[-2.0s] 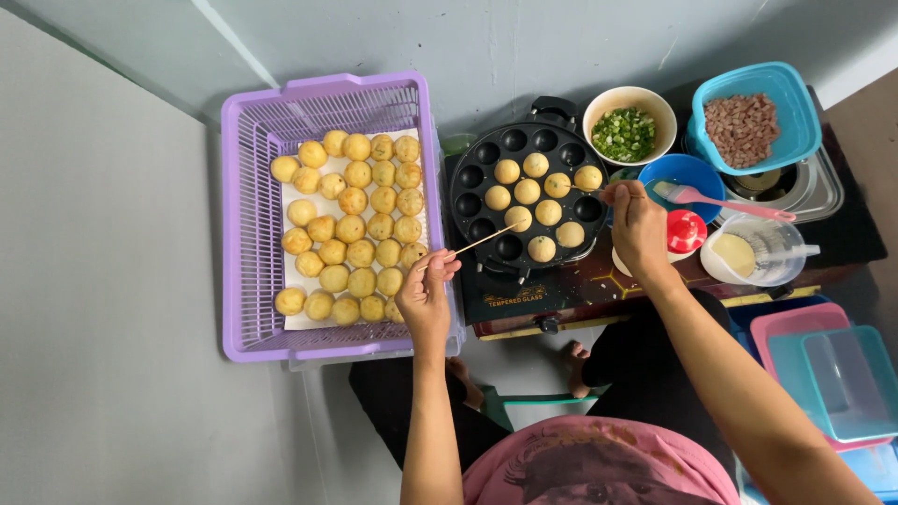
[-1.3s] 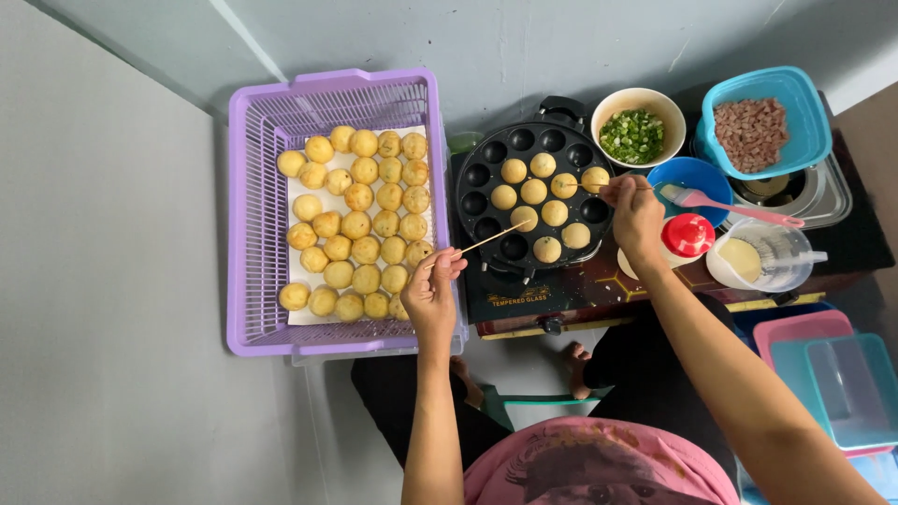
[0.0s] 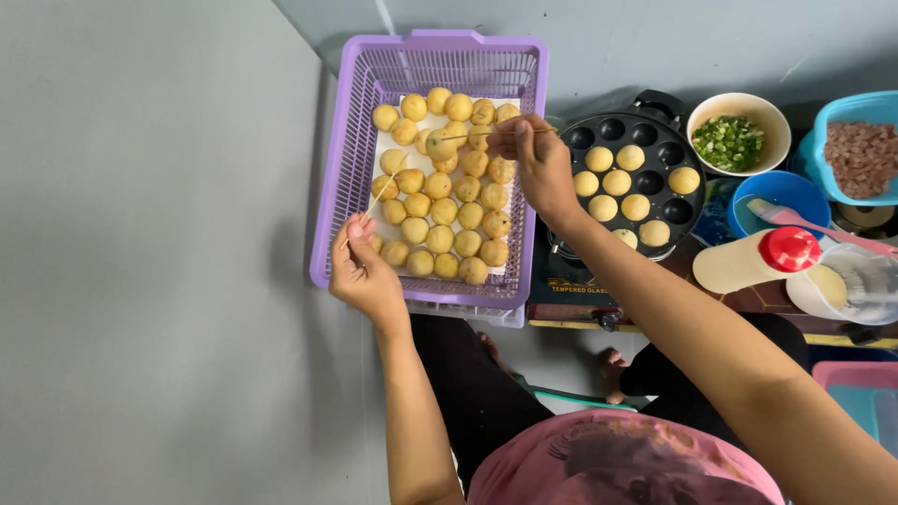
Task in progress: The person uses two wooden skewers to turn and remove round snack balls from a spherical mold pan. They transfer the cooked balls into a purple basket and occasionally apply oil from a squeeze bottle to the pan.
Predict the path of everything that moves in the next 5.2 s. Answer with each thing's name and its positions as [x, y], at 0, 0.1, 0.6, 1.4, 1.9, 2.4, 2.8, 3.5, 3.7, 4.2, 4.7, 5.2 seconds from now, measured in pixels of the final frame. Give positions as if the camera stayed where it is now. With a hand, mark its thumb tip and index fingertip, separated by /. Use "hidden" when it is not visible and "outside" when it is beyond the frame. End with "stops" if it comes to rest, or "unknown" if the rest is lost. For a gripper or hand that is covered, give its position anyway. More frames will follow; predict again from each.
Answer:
wooden skewer: [384, 188] [380, 192] [379, 193] [569, 195] [608, 196] [600, 204] [602, 204] [600, 206] [601, 206] [622, 247] [654, 191] [609, 206]
wooden skewer: [498, 133] [475, 138] [435, 152] [708, 178] [701, 203] [705, 209] [708, 223] [704, 227] [706, 228] [700, 231] [736, 184] [710, 163]
round golden snack ball: [441, 144] [428, 148] [410, 158] [421, 159] stops
round golden snack ball: [624, 240] [624, 240] [624, 240] [624, 240] [624, 240] [624, 240] [624, 240] [628, 242] [628, 242] [632, 244] [664, 182] [661, 181]
left hand: [351, 229]/[353, 217] [348, 227]/[352, 215] [368, 211]/[369, 204] [531, 215]/[537, 207] [593, 205]/[597, 198] [579, 206]/[585, 202] [582, 206]/[587, 203] [581, 209]/[586, 204] [583, 209]/[587, 204] [611, 245]/[611, 245] [639, 196]/[639, 191] [580, 215]/[586, 209]
right hand: [527, 120]/[500, 130] [489, 128]/[470, 137] [426, 157]/[423, 153] [743, 178]/[717, 175] [720, 199]/[701, 201] [723, 203]/[710, 208] [723, 210]/[708, 221] [735, 212]/[710, 222] [738, 212]/[712, 222] [724, 217]/[696, 229] [764, 174]/[737, 181] [719, 150]/[715, 158]

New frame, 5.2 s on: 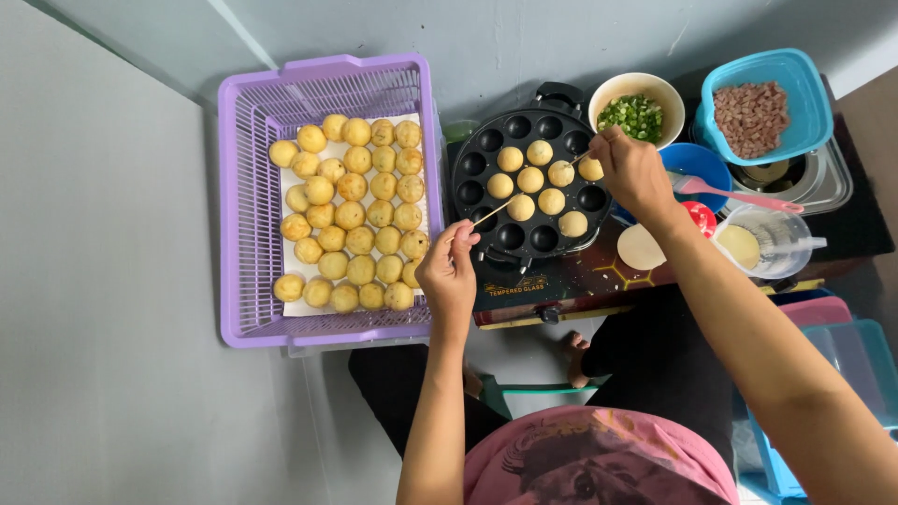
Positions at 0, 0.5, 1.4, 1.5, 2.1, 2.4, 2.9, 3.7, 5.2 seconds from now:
wooden skewer: [488, 216] [478, 226] [541, 235] [540, 233] [544, 237] [551, 241] [572, 268] [532, 261] [555, 250]
wooden skewer: [589, 153] [623, 180] [630, 233] [628, 236] [621, 234] [623, 233] [658, 266] [547, 258] [558, 251]
squeeze bottle with red cap: [662, 236] [662, 236] [662, 236] [662, 236] [662, 236] [662, 236] [662, 236] [662, 236] [672, 193]
left hand: [462, 230]/[468, 222] [449, 242]/[456, 235] [526, 244]/[528, 236] [523, 242]/[525, 236] [529, 245]/[531, 238] [545, 245]/[545, 239] [563, 263]/[565, 260] [531, 263]/[534, 257] [560, 254]/[559, 245]
right hand: [594, 140]/[594, 147] [653, 178]/[631, 178] [654, 238]/[637, 237] [651, 240]/[636, 239] [639, 239]/[622, 237] [646, 238]/[629, 236] [667, 264]/[653, 268] [656, 273]/[701, 252] [652, 196]/[623, 186]

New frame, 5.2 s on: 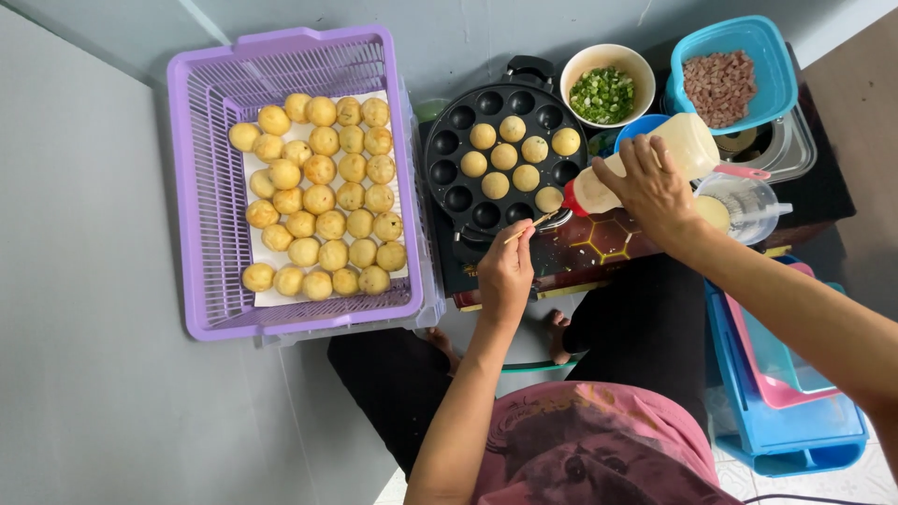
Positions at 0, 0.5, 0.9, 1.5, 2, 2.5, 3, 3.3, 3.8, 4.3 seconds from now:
squeeze bottle with red cap: [641, 166] [631, 160] [633, 158] [633, 158] [633, 157] [646, 158] [650, 197] [640, 208] stops
left hand: [532, 231]/[531, 222] [534, 231]/[535, 223] [533, 230]/[534, 223] [530, 232]/[530, 223] [527, 231]/[528, 224] [529, 231]/[528, 223] [515, 226]/[516, 218] [514, 228]/[513, 220] [526, 219]/[526, 212] [539, 218]/[543, 212]
right hand: [623, 170]/[593, 160] [607, 176]/[582, 161] [634, 207]/[587, 162] [615, 171]/[586, 160] [616, 169]/[586, 158] [632, 162]/[601, 151] [633, 229]/[663, 166] [614, 226]/[656, 188] [592, 254]/[608, 249] [542, 218]/[536, 214]

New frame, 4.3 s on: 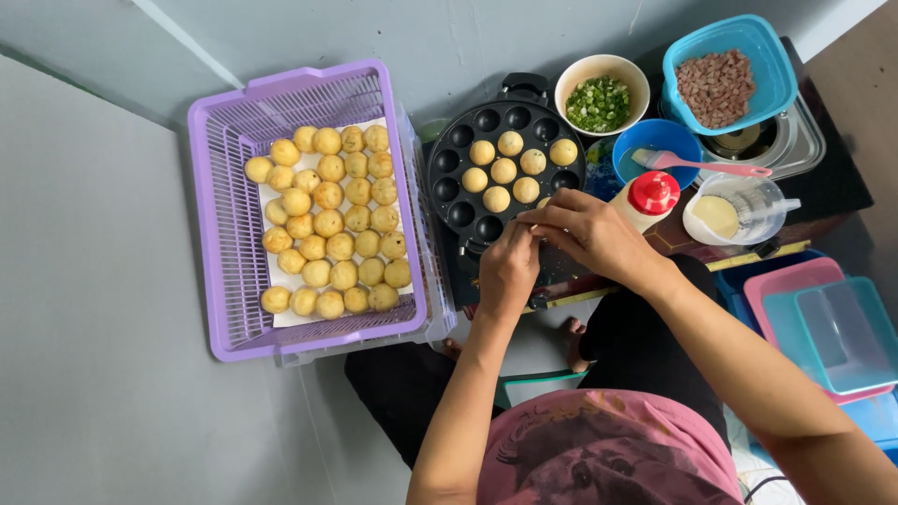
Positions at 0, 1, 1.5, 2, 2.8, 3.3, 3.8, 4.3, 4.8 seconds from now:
wooden skewer: [526, 227] [498, 234] [504, 232] [507, 229] [521, 231] [530, 235] [536, 237] [540, 234] [531, 236]
wooden skewer: [530, 226] [565, 161] [569, 150] [577, 154] [586, 168] [595, 225] [592, 234] [593, 226] [593, 214]
left hand: [534, 228]/[538, 221] [466, 242]/[470, 239] [475, 236]/[479, 234] [484, 236]/[486, 231] [503, 235]/[505, 230] [516, 245]/[518, 236] [521, 245]/[523, 238] [526, 245]/[527, 237] [515, 246]/[517, 238]
right hand: [533, 228]/[527, 224] [576, 126]/[572, 137] [573, 125]/[570, 137] [584, 127]/[579, 142] [596, 148]/[597, 153] [611, 246]/[597, 234] [608, 251]/[596, 242] [607, 234]/[600, 233] [599, 208]/[594, 216]

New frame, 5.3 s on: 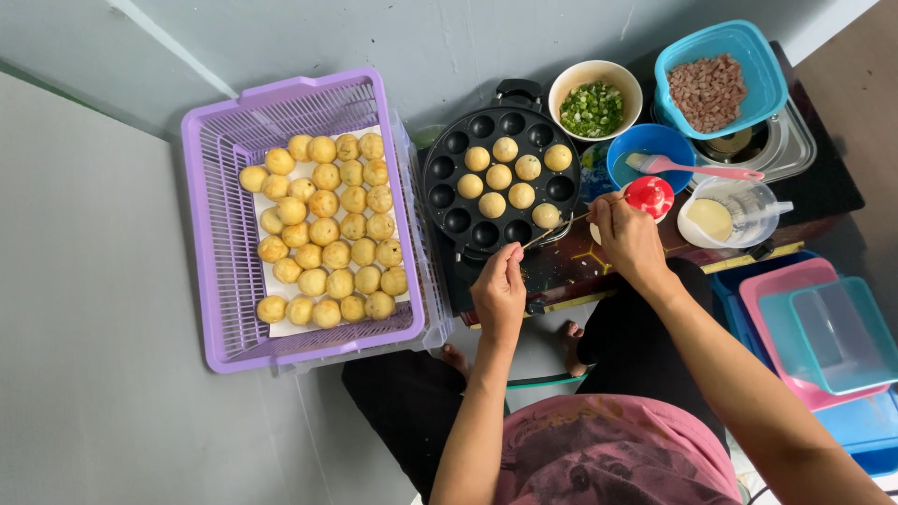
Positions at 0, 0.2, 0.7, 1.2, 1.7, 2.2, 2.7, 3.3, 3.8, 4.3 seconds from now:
wooden skewer: [530, 243] [534, 240] [535, 236] [535, 243] [528, 239] [528, 240] [533, 238] [514, 232] [519, 227] [511, 233]
wooden skewer: [589, 213] [589, 212] [589, 210] [589, 208] [590, 205] [589, 205] [591, 204] [589, 204] [589, 206] [581, 189]
left hand: [517, 251]/[519, 244] [520, 249]/[520, 243] [524, 247]/[525, 238] [519, 253]/[521, 245] [515, 248]/[517, 241] [515, 249]/[517, 241] [520, 249]/[521, 242] [497, 241]/[499, 235] [504, 234]/[505, 228] [494, 240]/[495, 235]
right hand: [597, 202]/[591, 208] [595, 200]/[590, 207] [599, 196]/[592, 203] [596, 193]/[590, 203] [602, 191]/[594, 199] [601, 191]/[593, 198] [607, 188]/[599, 196] [597, 195]/[593, 203] [592, 197]/[589, 203] [590, 177]/[586, 184]

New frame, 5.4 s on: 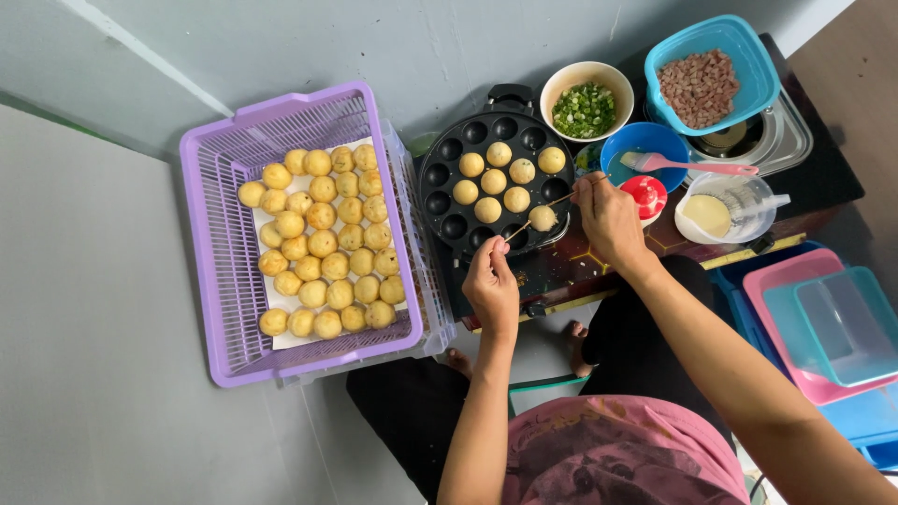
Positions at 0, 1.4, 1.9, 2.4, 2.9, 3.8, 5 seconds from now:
wooden skewer: [575, 194] [581, 244] [579, 243] [597, 238] [583, 211] [581, 215] [590, 214]
left hand: [497, 241]/[500, 236] [490, 244]/[491, 239] [489, 244]/[491, 239] [483, 245]/[485, 240] [486, 248]/[487, 243] [485, 245]/[487, 240] [476, 252]/[478, 247]
right hand: [582, 183]/[577, 188] [593, 261]/[584, 252] [583, 254]/[575, 245] [607, 240]/[599, 236] [593, 210]/[580, 210] [594, 207]/[582, 212] [607, 214]/[590, 214]

